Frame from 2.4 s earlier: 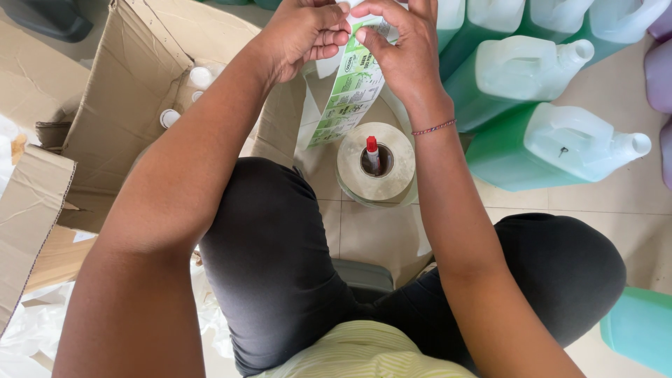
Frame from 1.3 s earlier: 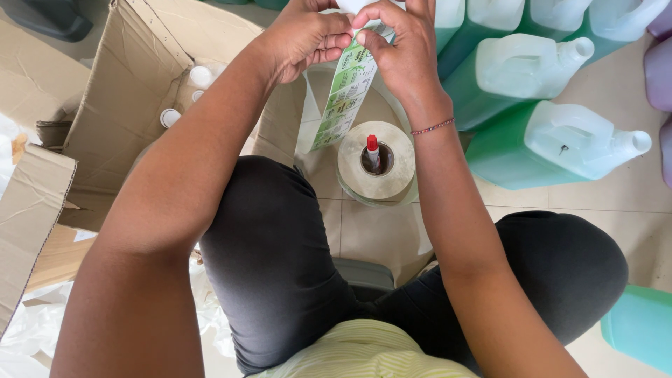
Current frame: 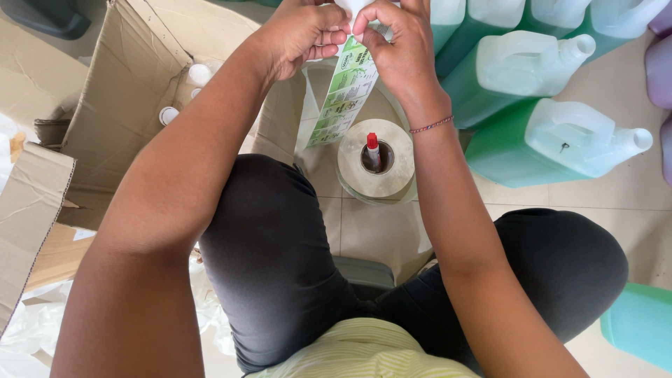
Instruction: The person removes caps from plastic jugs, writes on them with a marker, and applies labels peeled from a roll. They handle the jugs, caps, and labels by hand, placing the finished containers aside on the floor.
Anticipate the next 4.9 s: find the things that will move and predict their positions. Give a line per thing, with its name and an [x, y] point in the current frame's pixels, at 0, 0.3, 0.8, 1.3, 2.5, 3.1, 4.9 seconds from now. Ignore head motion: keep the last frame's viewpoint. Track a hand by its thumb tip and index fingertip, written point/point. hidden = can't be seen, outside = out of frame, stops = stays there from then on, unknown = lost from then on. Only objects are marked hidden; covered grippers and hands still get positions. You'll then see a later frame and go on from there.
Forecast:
label strip with white backing: [340, 100] [343, 102] [345, 84] [349, 95] [425, 133] [421, 127] [308, 142]
green and white label: [357, 59] [361, 60] [366, 51] [386, 51] [487, 119] [483, 115] [600, 131]
left hand: [347, 17]/[347, 17] [340, 14]/[340, 16] [319, 17]/[319, 21] [358, 21]/[355, 14] [492, 88]/[505, 66] [490, 89]/[504, 65] [511, 133]/[505, 82]
right hand: [356, 33]/[362, 29] [360, 31]/[365, 27] [381, 17]/[381, 11] [427, 44]/[425, 29] [497, 112]/[508, 94] [496, 109]/[505, 96] outside

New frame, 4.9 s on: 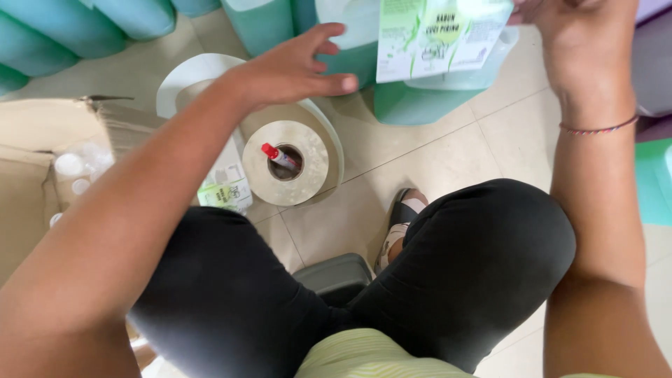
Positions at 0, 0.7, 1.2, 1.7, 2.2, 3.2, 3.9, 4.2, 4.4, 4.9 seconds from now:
green and white label: [441, 38] [423, 129] [426, 120] [427, 115] [428, 114] [433, 111] stops
left hand: [353, 87]/[337, 27] [392, 127]/[387, 118] [389, 135]/[386, 117] [390, 140]/[389, 123] [389, 143]/[390, 126] [402, 133]/[409, 106] [407, 135]/[415, 109] stops
right hand: outside [457, 124]/[459, 120] [454, 122]/[458, 117] [454, 119]/[458, 116] [453, 122]/[458, 117] [454, 123]/[458, 117] [455, 118]/[457, 113] stops

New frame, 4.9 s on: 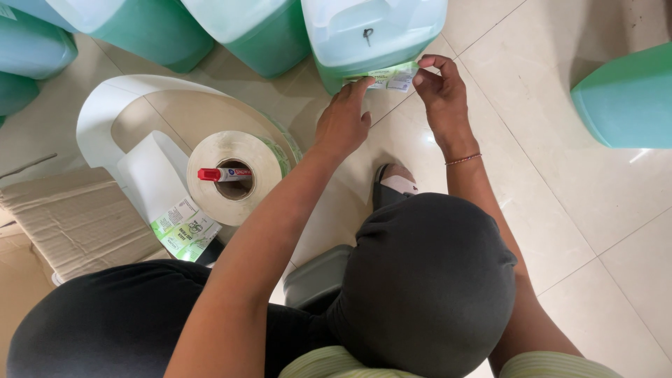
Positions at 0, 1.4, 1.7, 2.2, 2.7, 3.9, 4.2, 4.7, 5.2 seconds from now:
label strip with white backing: [168, 196] [168, 196] [168, 196] [168, 196] [168, 196] [168, 196] [159, 190] [127, 202] [31, 314]
green and white label: [385, 78] [384, 81] [382, 80] [380, 76] [372, 77] [277, 179] stops
green and white label: [185, 230] [185, 230] [185, 230] [185, 230] [185, 230] [185, 230] [185, 230] [120, 195] [6, 304]
left hand: [368, 116]/[369, 78] [377, 114]/[379, 76] [387, 112]/[391, 76] [395, 106]/[402, 74] [385, 111]/[392, 74] [165, 168]/[176, 156] [151, 191]/[118, 188] [104, 153]/[110, 149] [2, 208]/[37, 193]
right hand: [416, 79]/[420, 65] [407, 84]/[411, 73] [408, 82]/[413, 69] [409, 82]/[416, 66] [410, 86]/[411, 71] [438, 69]/[428, 72] [355, 70]/[340, 77] [68, 199]/[50, 195] [39, 235]/outside

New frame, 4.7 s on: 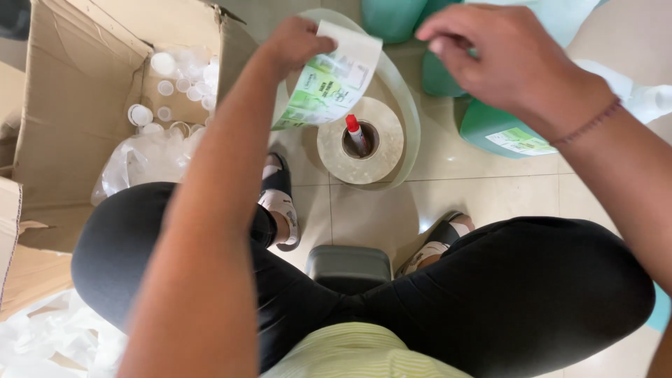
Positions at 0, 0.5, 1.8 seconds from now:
label strip with white backing: [320, 89] [368, 95] [390, 90]
green and white label: [333, 80] [394, 73] [421, 69]
left hand: [333, 47]/[328, 47] [382, 20]/[385, 31] [402, 40]/[401, 26]
right hand: [439, 46]/[425, 36] [392, 53]/[399, 23] [417, 52]/[415, 38]

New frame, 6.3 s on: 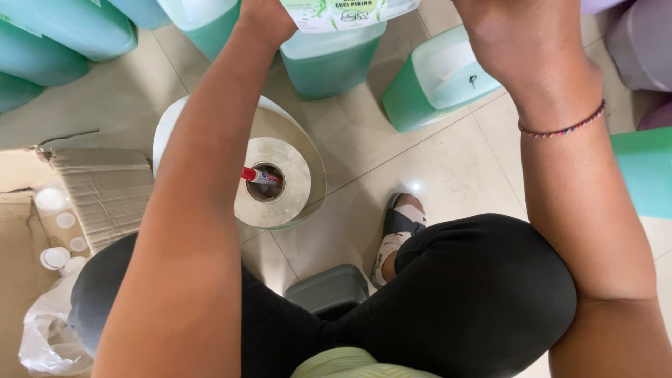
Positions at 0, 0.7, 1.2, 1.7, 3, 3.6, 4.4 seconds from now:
label strip with white backing: [168, 131] [201, 232] stops
green and white label: [352, 13] [339, 110] [328, 129] [332, 121] [330, 114] [330, 115] [335, 111]
left hand: [307, 16]/[301, 12] [266, 71]/[248, 40] [290, 120]/[299, 110] [303, 122]/[299, 118] [300, 112]/[297, 110] [301, 107]/[295, 109] [318, 119]/[319, 110]

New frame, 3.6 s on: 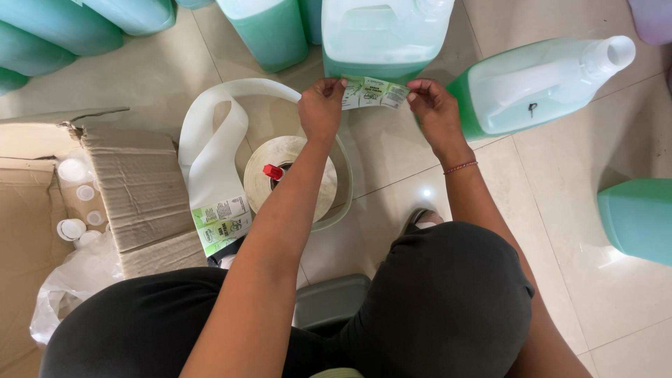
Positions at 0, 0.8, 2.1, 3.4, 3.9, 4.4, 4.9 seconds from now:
green and white label: [374, 93] [380, 90] [388, 95] [361, 119] stops
left hand: [344, 81]/[337, 83] [360, 96]/[362, 87] [376, 100]/[385, 94] [224, 154]/[238, 129] [157, 185]/[150, 146] [182, 216]/[187, 178] [194, 216]/[195, 187]
right hand: [410, 97]/[409, 88] [412, 96]/[410, 86] [409, 106]/[418, 80] [396, 105]/[390, 97] [365, 110]/[356, 105] [260, 196]/[234, 190] [289, 195]/[283, 190]

